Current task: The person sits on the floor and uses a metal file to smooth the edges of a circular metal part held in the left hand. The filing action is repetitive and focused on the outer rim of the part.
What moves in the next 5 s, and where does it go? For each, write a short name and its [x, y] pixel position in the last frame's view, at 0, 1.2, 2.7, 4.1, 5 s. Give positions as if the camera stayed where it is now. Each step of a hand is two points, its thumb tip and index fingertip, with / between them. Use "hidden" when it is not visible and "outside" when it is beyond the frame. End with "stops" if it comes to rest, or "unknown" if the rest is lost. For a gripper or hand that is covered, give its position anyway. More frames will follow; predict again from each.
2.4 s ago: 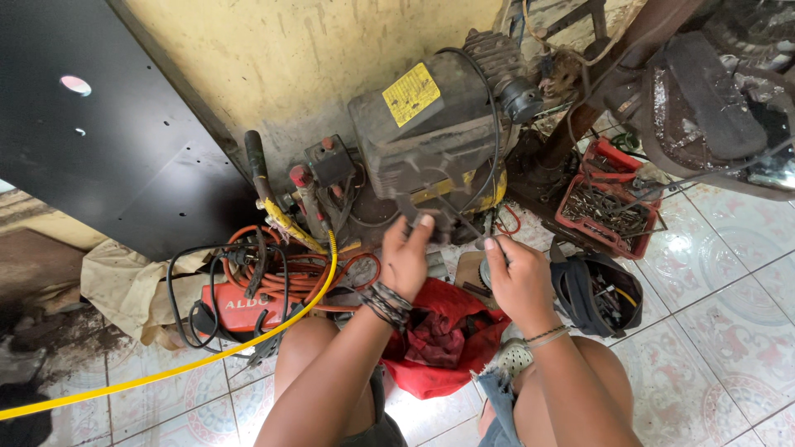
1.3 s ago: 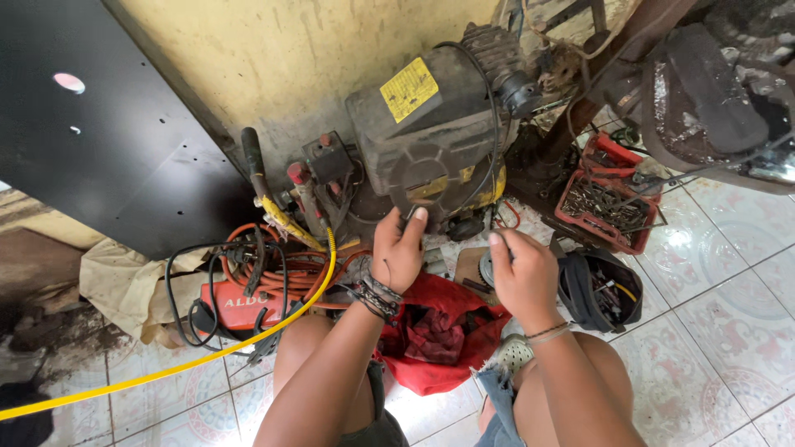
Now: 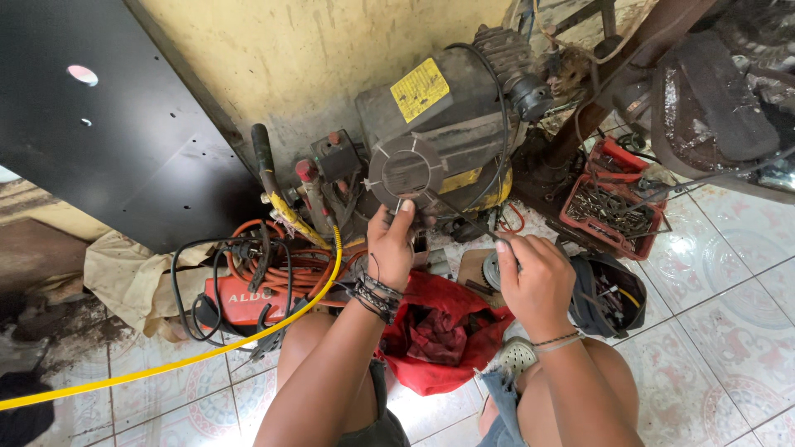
grooved dark metal ring: [406, 173] [406, 173] [405, 166] [423, 174] [402, 169]
thin flat metal file blade: [487, 232] [488, 232] [499, 217] [490, 232] [491, 236]
right hand: [501, 242]/[501, 244] [505, 240]/[499, 242] [522, 236]/[513, 249] [509, 241]/[501, 246] [507, 243]/[502, 250]

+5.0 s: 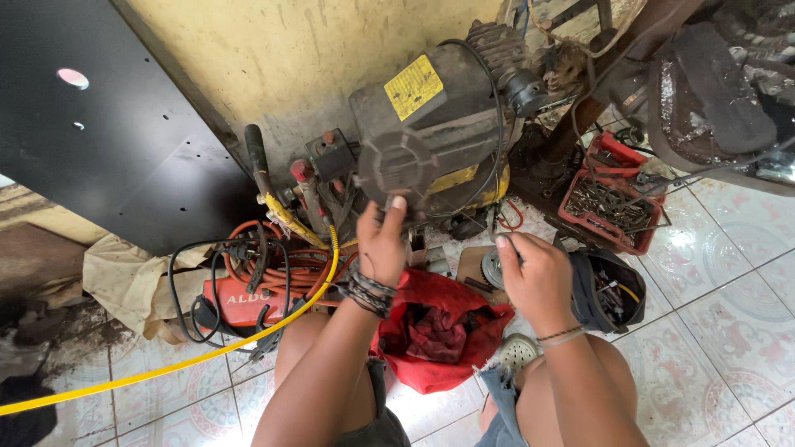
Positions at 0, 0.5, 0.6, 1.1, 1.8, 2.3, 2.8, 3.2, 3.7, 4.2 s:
grooved dark metal ring: [396, 166] [415, 172] [431, 179] [422, 174] [423, 176] [435, 188] [379, 161] [397, 163] [426, 175] [401, 168]
thin flat metal file blade: [487, 232] [488, 220] [491, 222] [486, 228] [482, 229] [481, 228] [474, 237] [493, 217] [488, 225] [483, 232]
left hand: [400, 201]/[410, 195] [412, 208]/[422, 205] [416, 208]/[429, 198] [414, 214]/[426, 209] [422, 209]/[435, 208] [439, 216]/[447, 216] [384, 194]/[394, 188] [397, 195]/[408, 189] [414, 200]/[421, 178] [402, 197]/[411, 189]
right hand: [503, 240]/[498, 246] [512, 234]/[496, 236] [509, 234]/[496, 235] [504, 236]/[495, 242] [499, 234]/[487, 241] [491, 234]/[486, 245] [481, 242]/[490, 253] [512, 232]/[505, 251] [507, 231]/[495, 236] [499, 239]/[495, 252]

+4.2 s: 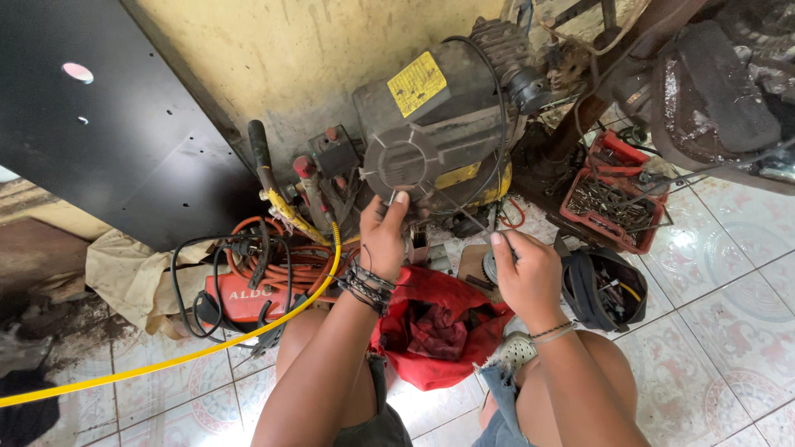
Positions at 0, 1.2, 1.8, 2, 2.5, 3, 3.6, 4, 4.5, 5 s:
grooved dark metal ring: [402, 165] [415, 171] [383, 160] [398, 163] [443, 185] [441, 185] [493, 211] [491, 208] [469, 198] [447, 185]
thin flat metal file blade: [484, 230] [483, 226] [493, 228] [504, 214] [523, 215] [483, 226] [542, 226] [538, 224] [519, 219] [474, 230]
left hand: [403, 195]/[413, 187] [414, 202]/[425, 204] [388, 192]/[397, 188] [399, 192]/[407, 187] [434, 213]/[445, 207] [428, 215]/[437, 208] [430, 208]/[453, 209] [477, 241]/[477, 249] [464, 230]/[472, 236] [445, 221]/[454, 228]
right hand: [500, 237]/[496, 250] [498, 234]/[493, 236] [510, 235]/[514, 254] [520, 229]/[518, 254] [527, 229]/[507, 247] [495, 235]/[490, 247] [521, 222]/[522, 237] [517, 220]/[516, 239] [517, 223]/[494, 247] [487, 236]/[465, 244]

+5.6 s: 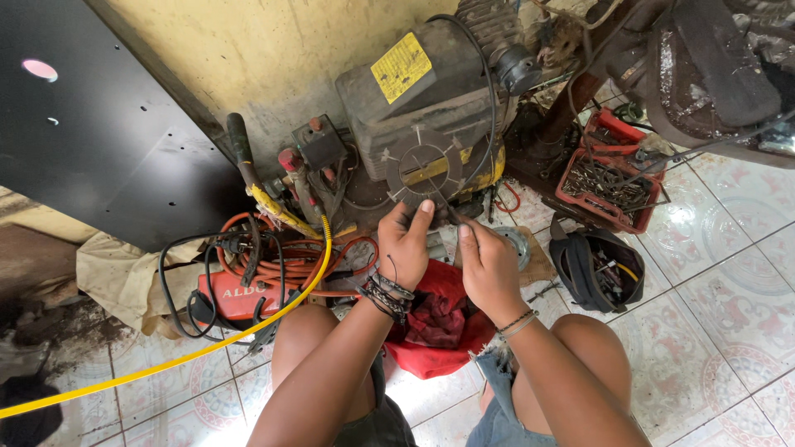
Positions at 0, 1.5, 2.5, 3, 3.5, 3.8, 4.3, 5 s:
grooved dark metal ring: [424, 169] [427, 172] [424, 170] [441, 179] [457, 199] [423, 176] [413, 172] [411, 172]
thin flat metal file blade: [458, 220] [458, 219] [459, 219] [485, 209] [506, 215] [470, 213] [447, 215] [446, 217]
left hand: [423, 207]/[433, 216] [425, 208]/[436, 213] [423, 208]/[432, 216] [439, 210]/[450, 222] [437, 203]/[448, 205] [396, 188]/[408, 196] [392, 184]/[407, 192] [390, 188]/[402, 197]
right hand: [466, 224]/[453, 217] [467, 224]/[455, 220] [468, 226]/[455, 219] [490, 217]/[474, 217] [488, 212]/[489, 230] [483, 240]/[479, 191] [473, 257]/[449, 218] [473, 261]/[448, 219]

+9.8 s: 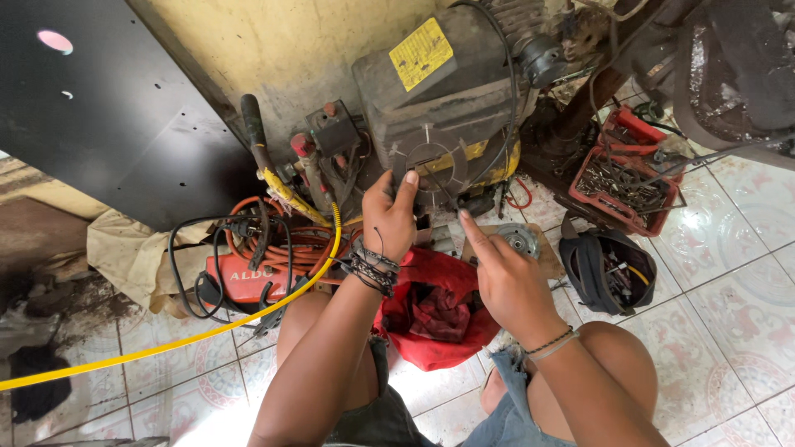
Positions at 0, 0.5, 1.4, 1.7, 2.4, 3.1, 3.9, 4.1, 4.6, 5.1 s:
left hand: [407, 172]/[420, 186] [405, 173]/[419, 187] [401, 166]/[412, 177] [408, 167]/[417, 174] [398, 167]/[405, 175] [397, 165]/[407, 174] [405, 167]/[412, 173] [409, 165]/[419, 173] [401, 168]/[411, 176] [414, 172]/[423, 182]

